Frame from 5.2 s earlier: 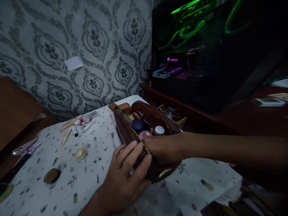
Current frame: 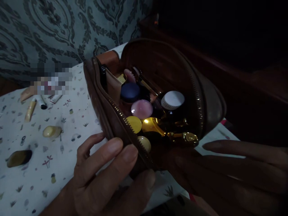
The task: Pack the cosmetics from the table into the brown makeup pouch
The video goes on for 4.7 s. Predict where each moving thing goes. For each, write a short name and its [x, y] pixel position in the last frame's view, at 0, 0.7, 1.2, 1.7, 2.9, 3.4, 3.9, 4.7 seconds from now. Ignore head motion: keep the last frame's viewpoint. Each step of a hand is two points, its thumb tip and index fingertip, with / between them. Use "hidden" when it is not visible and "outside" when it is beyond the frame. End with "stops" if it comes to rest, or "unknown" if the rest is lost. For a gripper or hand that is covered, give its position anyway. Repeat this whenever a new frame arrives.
pink and purple cosmetic tube: hidden outside outside outside outside outside outside [8, 121]
brown makeup pouch: hidden [154, 104] [132, 106] [112, 108] stops

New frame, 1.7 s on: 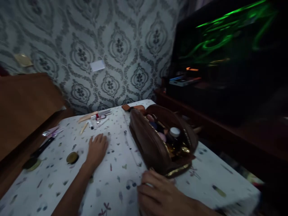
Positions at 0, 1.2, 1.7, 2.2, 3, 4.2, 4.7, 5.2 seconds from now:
pink and purple cosmetic tube: [56, 133] [56, 133] [56, 133] [62, 131] [72, 130] [65, 153] [58, 170] [72, 177]
left hand: [107, 141]/[107, 138] [83, 135]/[80, 132] [57, 136]/[52, 134] [62, 130]/[58, 129] [72, 133]/[68, 130] [60, 156]/[57, 161] [54, 177]/[53, 177] [68, 185]/[64, 186]
right hand: [143, 198]/[146, 206] [109, 168]/[115, 175] [111, 168]/[116, 177] [112, 169]/[116, 178] [110, 170]/[113, 178] [110, 172]/[113, 179] stops

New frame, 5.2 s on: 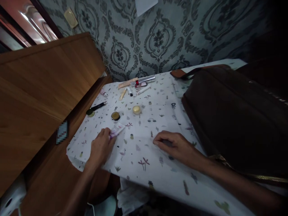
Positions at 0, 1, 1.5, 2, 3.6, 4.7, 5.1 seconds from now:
pink and purple cosmetic tube: [116, 131] [163, 149] [174, 145] [247, 149] hidden hidden hidden
brown makeup pouch: [234, 117] [234, 117] [234, 117] [234, 117] [269, 120] stops
left hand: [114, 136]/[111, 135] [151, 154]/[156, 137] [149, 140]/[153, 134] [147, 132]/[148, 132] outside [286, 200]/outside outside
right hand: [154, 141]/[154, 146] [148, 154]/[150, 136] [158, 147]/[153, 138] [165, 145]/[164, 134] unknown

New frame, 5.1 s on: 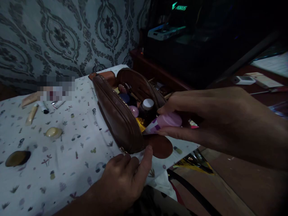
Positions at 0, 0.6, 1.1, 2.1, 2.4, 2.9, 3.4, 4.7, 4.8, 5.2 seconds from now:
pink and purple cosmetic tube: [163, 123] [149, 129] [151, 130] [151, 131] [151, 131] [152, 130] [151, 132] hidden hidden hidden
brown makeup pouch: [130, 111] [130, 111] [130, 110] [132, 107] [131, 107] [131, 106] [131, 106] [130, 103] stops
left hand: [138, 165]/[150, 148] [138, 165]/[150, 147] [133, 160]/[146, 145] [146, 140]/[150, 124] [148, 132]/[149, 130] [147, 131]/[150, 132] [153, 134]/[147, 134] [162, 120]/[159, 120] [163, 122]/[159, 124] [163, 125]/[161, 124]
right hand: [158, 126]/[178, 126] [142, 136]/[152, 136] [150, 134]/[147, 134] [155, 136]/[141, 131] [160, 126]/[153, 130] [160, 124]/[157, 129] unknown

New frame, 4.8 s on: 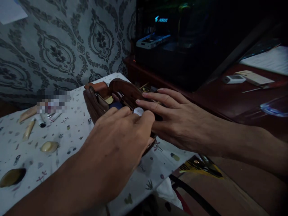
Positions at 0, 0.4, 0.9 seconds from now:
left hand: [148, 132]/[144, 135] [149, 136]/[148, 134] [140, 149]/[147, 139]
right hand: [149, 129]/[144, 126] [154, 128]/[142, 123] [152, 133]/[143, 133]

